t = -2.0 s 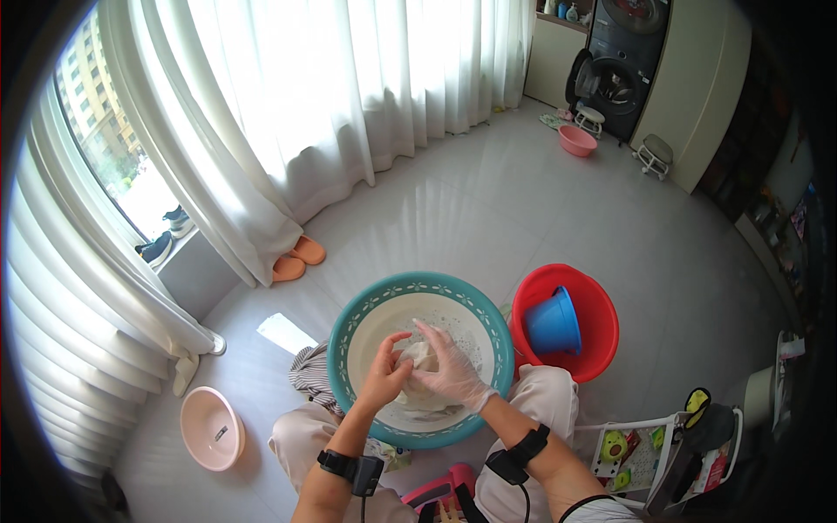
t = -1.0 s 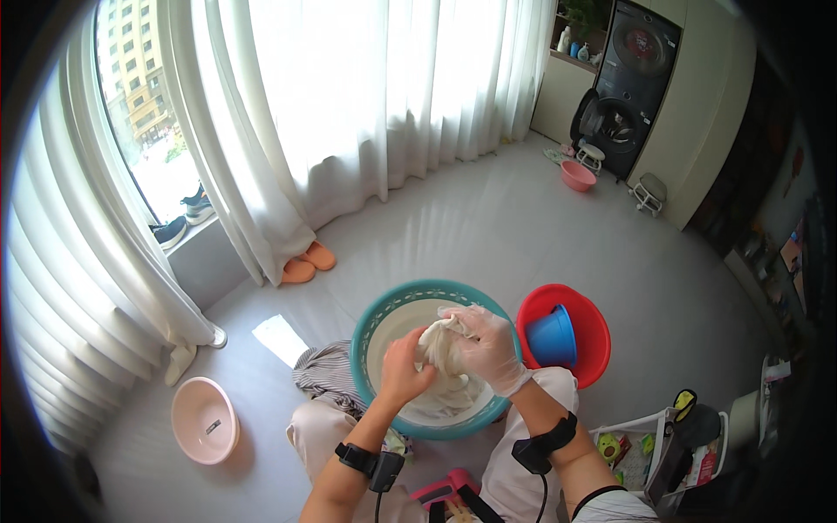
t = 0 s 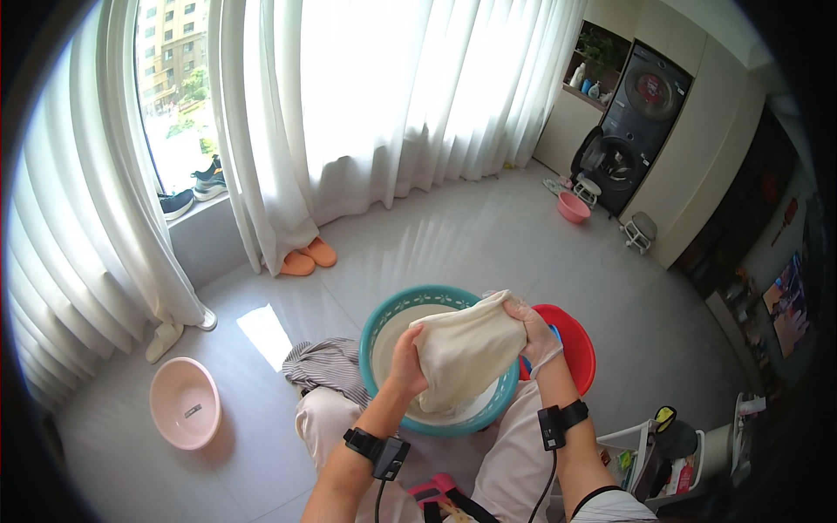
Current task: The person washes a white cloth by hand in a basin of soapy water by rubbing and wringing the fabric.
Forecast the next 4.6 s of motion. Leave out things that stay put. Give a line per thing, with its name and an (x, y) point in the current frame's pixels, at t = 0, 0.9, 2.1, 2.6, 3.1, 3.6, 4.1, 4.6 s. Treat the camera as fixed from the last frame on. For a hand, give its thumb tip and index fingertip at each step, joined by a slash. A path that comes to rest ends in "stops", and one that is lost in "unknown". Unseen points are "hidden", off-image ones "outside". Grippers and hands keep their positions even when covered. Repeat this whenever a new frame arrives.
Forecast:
white cloth: (464, 350) (442, 374) (424, 376) (412, 378) (430, 383) (407, 367) (433, 361) (423, 342)
left hand: (422, 320)/(446, 316) (427, 335)/(431, 334) (403, 351)/(402, 354) (399, 341)/(410, 345) (419, 356)/(406, 356) (397, 347)/(414, 349) (431, 354)/(429, 347) (424, 319)/(435, 314)
right hand: (503, 299)/(489, 295) (453, 324)/(458, 322) (431, 342)/(436, 343) (408, 368)/(414, 364) (438, 346)/(440, 344) (407, 373)/(407, 360) (447, 358)/(436, 339) (419, 400)/(404, 377)

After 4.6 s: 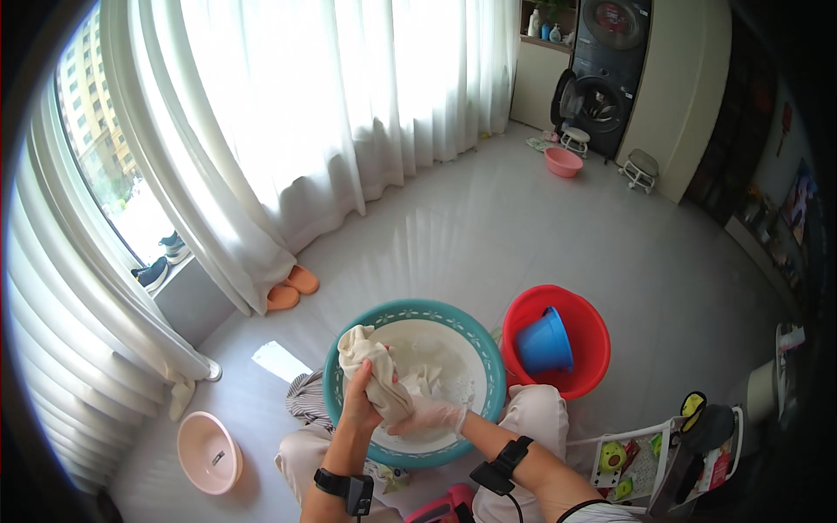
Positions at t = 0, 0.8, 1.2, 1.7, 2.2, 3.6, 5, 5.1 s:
white cloth: (381, 374) (404, 393) (389, 398) (409, 394) (416, 397) (414, 386) (407, 378) (403, 378)
left hand: (365, 355)/(383, 343) (391, 380)/(398, 382) (378, 368)/(397, 377) (389, 368)/(394, 369) (408, 379)/(418, 376) (398, 365)/(423, 365) (409, 377)/(418, 373) (400, 376)/(411, 371)
right hand: (390, 433)/(377, 408) (424, 377)/(432, 361) (377, 412)/(386, 406) (421, 369)/(424, 365) (424, 362)/(428, 364) (417, 392)/(407, 379) (410, 366)/(419, 366) (408, 365)/(415, 364)

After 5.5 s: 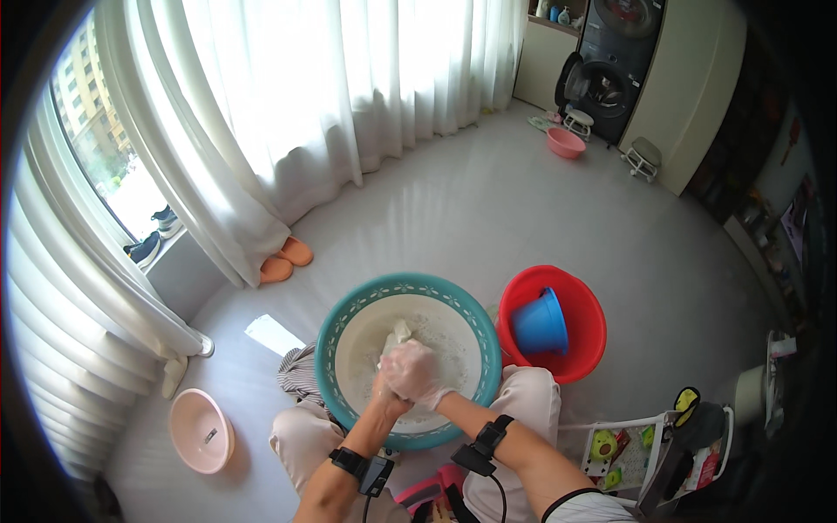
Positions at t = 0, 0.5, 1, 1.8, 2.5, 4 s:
white cloth: (399, 345) (399, 369) (389, 361) (397, 363) (397, 369) (406, 366)
left hand: (391, 352)/(409, 350) (383, 343)/(399, 339) (352, 331)/(363, 320) (382, 343)/(390, 340) (389, 348)/(399, 345) (401, 356)/(383, 337)
right hand: (383, 360)/(390, 359) (398, 340)/(393, 346) (415, 337)/(387, 349) (396, 344)/(401, 335) (395, 350)/(399, 348) (437, 451)/(417, 482)

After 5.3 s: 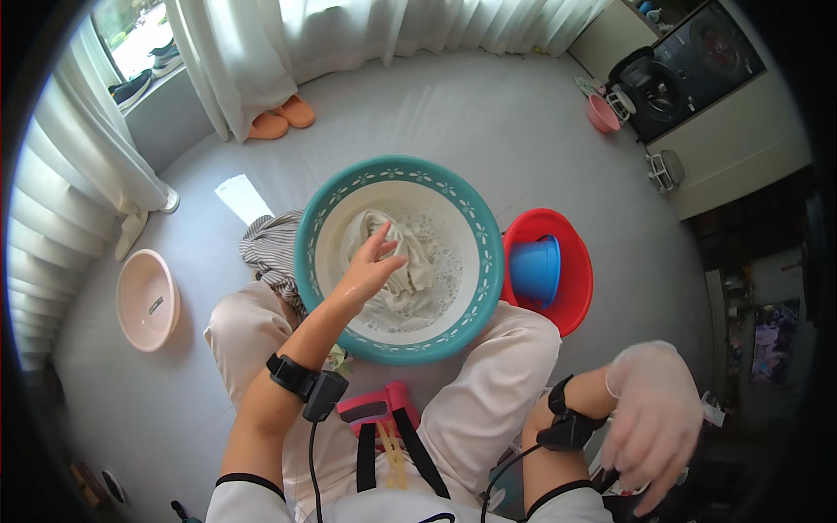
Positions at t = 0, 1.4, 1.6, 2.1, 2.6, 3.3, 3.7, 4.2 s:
white cloth: (399, 263) (388, 270) (384, 268) (387, 266) (402, 266) (377, 268) (364, 257) (394, 260)
left hand: (402, 254)/(386, 219) (365, 240)/(346, 223) (359, 237)/(335, 231) (347, 222)/(374, 230) (377, 236)/(375, 243) (359, 248)/(332, 230) (338, 227)/(368, 234) (381, 249)/(378, 251)
right hand: (669, 469)/(656, 491) (393, 245)/(391, 240) (398, 247)/(418, 223) (365, 273)/(364, 257) (417, 229)/(423, 229) (402, 256)/(409, 227) (357, 266)/(356, 248) (404, 233)/(410, 237)

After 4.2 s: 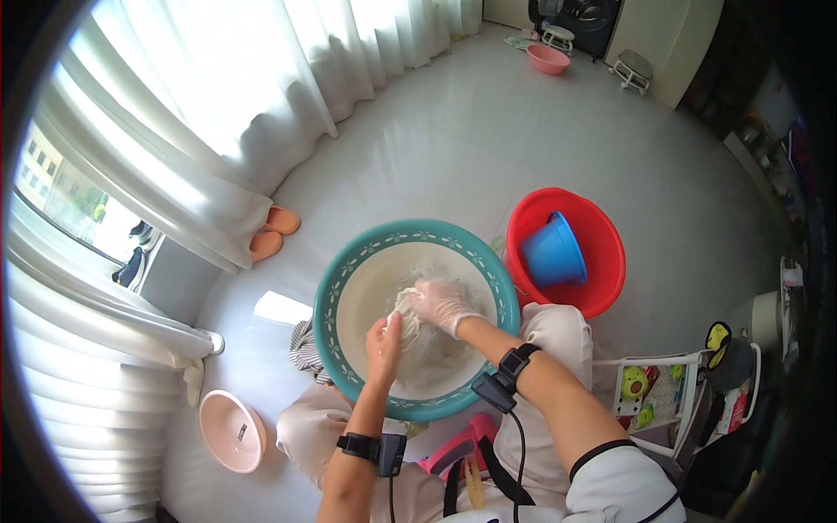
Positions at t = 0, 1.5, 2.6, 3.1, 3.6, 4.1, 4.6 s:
white cloth: (411, 322) (407, 321) (405, 317) (384, 330) (408, 325) (388, 335) (414, 335)
left hand: (398, 316)/(399, 317) (392, 323)/(374, 310) (384, 319)/(374, 310) (357, 312)/(382, 307) (386, 314)/(391, 309) (365, 312)/(393, 311) (393, 315)/(397, 313)
right hand: (409, 293)/(418, 293) (421, 302)/(424, 284) (426, 298)/(427, 281) (376, 358)/(375, 343) (419, 300)/(425, 296) (383, 346)/(384, 333) (410, 300)/(417, 300)

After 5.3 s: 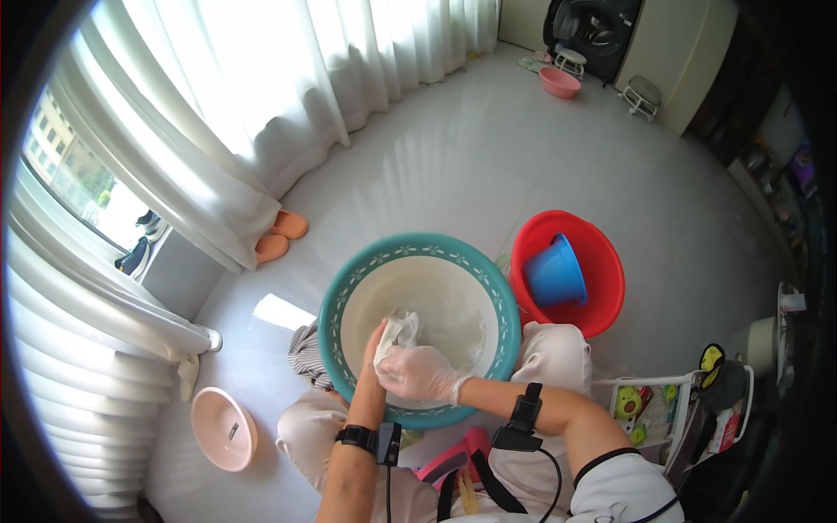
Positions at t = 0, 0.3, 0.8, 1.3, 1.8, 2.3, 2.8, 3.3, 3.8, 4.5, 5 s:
white cloth: (396, 340) (413, 357) (403, 352) (405, 366) (423, 368) (421, 364) (422, 353) (401, 363) (422, 360) (424, 356) (417, 340)
left hand: (380, 321)/(395, 321) (398, 327)/(410, 328) (380, 325)/(393, 320) (409, 338)/(412, 336) (397, 348)/(391, 332) (397, 341)/(389, 325) (385, 345)/(376, 333) (381, 333)/(400, 338) (395, 341)/(405, 340) (400, 326)/(419, 322) (416, 353)/(400, 311)
right hand: (384, 371)/(390, 368) (405, 327)/(411, 329) (398, 348)/(397, 335) (384, 349)/(392, 347) (436, 323)/(441, 306) (414, 302)/(415, 285) (434, 339)/(436, 329) (392, 377)/(391, 355) (424, 334)/(430, 328) (415, 329)/(419, 319) (428, 348)/(420, 330)

